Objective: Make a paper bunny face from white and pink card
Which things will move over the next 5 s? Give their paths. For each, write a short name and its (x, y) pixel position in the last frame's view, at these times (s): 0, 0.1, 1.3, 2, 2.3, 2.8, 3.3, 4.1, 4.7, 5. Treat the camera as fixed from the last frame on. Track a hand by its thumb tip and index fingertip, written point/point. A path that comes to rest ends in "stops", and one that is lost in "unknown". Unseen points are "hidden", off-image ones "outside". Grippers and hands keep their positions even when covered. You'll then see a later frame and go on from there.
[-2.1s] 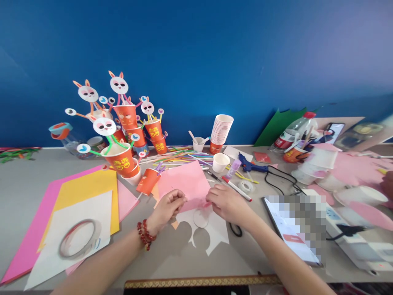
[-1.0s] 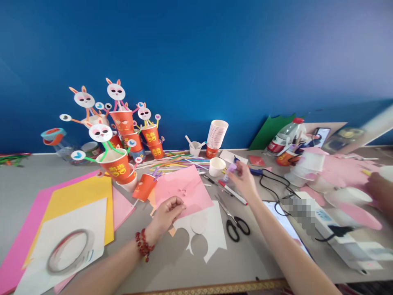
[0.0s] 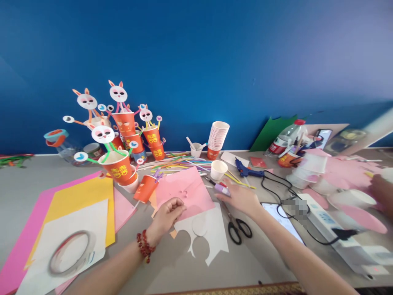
white and purple glue stick: (222, 189) (225, 189) (206, 202) (196, 207) (198, 208) (200, 208) (201, 207) stops
small pink paper circle: (184, 207) (184, 206) (181, 198) (186, 201) (189, 200) (191, 201) (191, 202) (192, 202) (192, 200) (191, 198)
left hand: (187, 206)/(182, 210) (187, 207)/(183, 209) (181, 201)/(181, 204) (179, 208)/(187, 201) (180, 213)/(191, 199) (183, 215)/(193, 200) (182, 219)/(192, 202) (183, 218)/(193, 201) (183, 215)/(193, 199) (183, 212)/(192, 198)
right hand: (219, 193)/(223, 185) (227, 195)/(229, 186) (203, 204)/(200, 195) (196, 210)/(190, 201) (199, 209)/(192, 201) (201, 210)/(194, 201) (202, 209)/(195, 200) (203, 208)/(196, 200) (204, 207)/(197, 200) (204, 205)/(197, 200)

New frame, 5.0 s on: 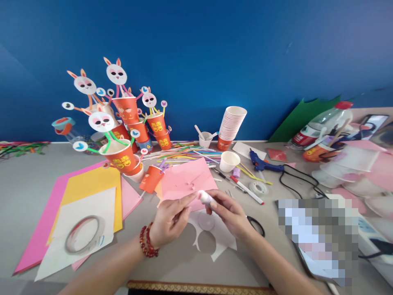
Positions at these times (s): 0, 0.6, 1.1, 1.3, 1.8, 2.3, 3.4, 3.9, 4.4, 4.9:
white and purple glue stick: (208, 200) (204, 202) (203, 204) (203, 204) (208, 200) (229, 232) (222, 240) stops
small pink paper circle: (197, 194) (193, 196) (191, 194) (191, 195) (192, 200) (201, 213) (204, 216) stops
left hand: (187, 209)/(198, 194) (188, 204)/(196, 196) (187, 200)/(194, 195) (186, 200)/(193, 196) (189, 203)/(192, 204) (198, 217)/(202, 214) (198, 220)/(204, 216) (198, 220)/(203, 216) (194, 224)/(205, 216) (195, 226)/(206, 217)
right hand: (211, 202)/(203, 195) (206, 203)/(199, 198) (203, 206)/(199, 201) (202, 206)/(199, 202) (210, 198)/(205, 195) (223, 235)/(218, 229) (225, 242)/(216, 237) stops

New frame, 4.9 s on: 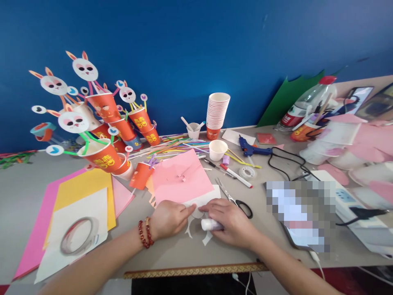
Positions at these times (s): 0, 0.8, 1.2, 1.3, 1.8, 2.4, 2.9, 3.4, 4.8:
white and purple glue stick: (211, 225) (196, 218) (192, 212) (196, 209) (203, 198) (200, 203) (200, 206) (202, 206) (203, 208)
small pink paper circle: hidden (178, 204) (179, 203) (180, 203) (187, 202) (184, 192) (190, 200) (194, 201) (196, 202)
left hand: (186, 216)/(196, 206) (171, 183)/(186, 183) (165, 181)/(187, 182) (165, 180)/(188, 181) (186, 200)/(185, 203) (182, 193)/(184, 194) (186, 208)/(196, 197) (185, 219)/(198, 201) (188, 225)/(198, 202)
right hand: (215, 227)/(205, 223) (198, 220)/(183, 213) (192, 215)/(182, 210) (191, 212)/(184, 208) (190, 203)/(191, 204) (188, 211)/(190, 213) (189, 215)/(193, 216) (191, 216)/(196, 217) (193, 216)/(199, 216)

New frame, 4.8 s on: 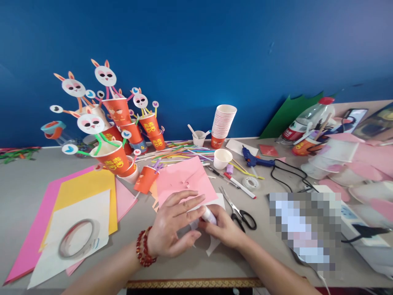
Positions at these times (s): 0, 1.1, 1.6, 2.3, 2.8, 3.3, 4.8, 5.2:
left hand: (196, 232)/(208, 209) (195, 237)/(207, 209) (192, 243)/(208, 210) (194, 246)/(209, 210) (197, 233)/(206, 208) (195, 233)/(206, 211) (196, 216)/(204, 206) (196, 220)/(205, 209)

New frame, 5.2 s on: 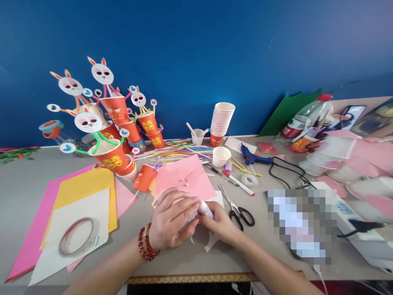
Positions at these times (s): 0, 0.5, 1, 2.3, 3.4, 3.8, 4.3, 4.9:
white and purple glue stick: (206, 210) (205, 209) (207, 205) (222, 213) (242, 200) (243, 198) (249, 204) (340, 291)
small pink paper circle: (200, 202) (199, 202) (197, 203) (196, 207) (191, 208) (192, 208) stops
left hand: (194, 217)/(203, 206) (193, 209)/(200, 203) (190, 204)/(196, 205) (190, 206)/(195, 210) (186, 207)/(188, 211) (186, 208)/(190, 211) (187, 209)/(190, 212) (191, 211)/(194, 216)
right hand: (197, 217)/(201, 220) (196, 215)/(201, 220) (198, 209)/(203, 215) (201, 214)/(204, 216) (224, 202)/(227, 204) (225, 204)/(232, 206) (230, 213)/(236, 211) (315, 289)/(308, 274)

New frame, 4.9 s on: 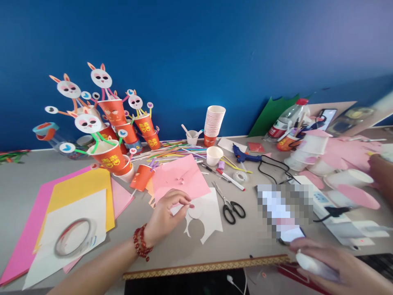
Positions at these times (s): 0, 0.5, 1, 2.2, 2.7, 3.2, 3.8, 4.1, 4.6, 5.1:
white and purple glue stick: (316, 266) (245, 214) (217, 215) (215, 217) (216, 216) (214, 217) (214, 217) (214, 217) (214, 217) (211, 220)
left hand: (187, 204)/(190, 209) (191, 210)/(196, 211) (196, 208)/(197, 211) (198, 208)/(197, 210) (198, 208)/(196, 211) (198, 207)/(197, 209) (198, 206)/(199, 203) (196, 206)/(198, 204) (194, 213)/(200, 209) (193, 215)/(198, 210)
right hand: (297, 267)/(291, 255) (231, 218)/(237, 219) (211, 216)/(204, 211) (213, 220)/(206, 214) (213, 219)/(205, 212) (212, 220)/(203, 211) (213, 220)/(203, 211) (213, 220)/(202, 211) (213, 220)/(202, 210) (212, 222)/(199, 210)

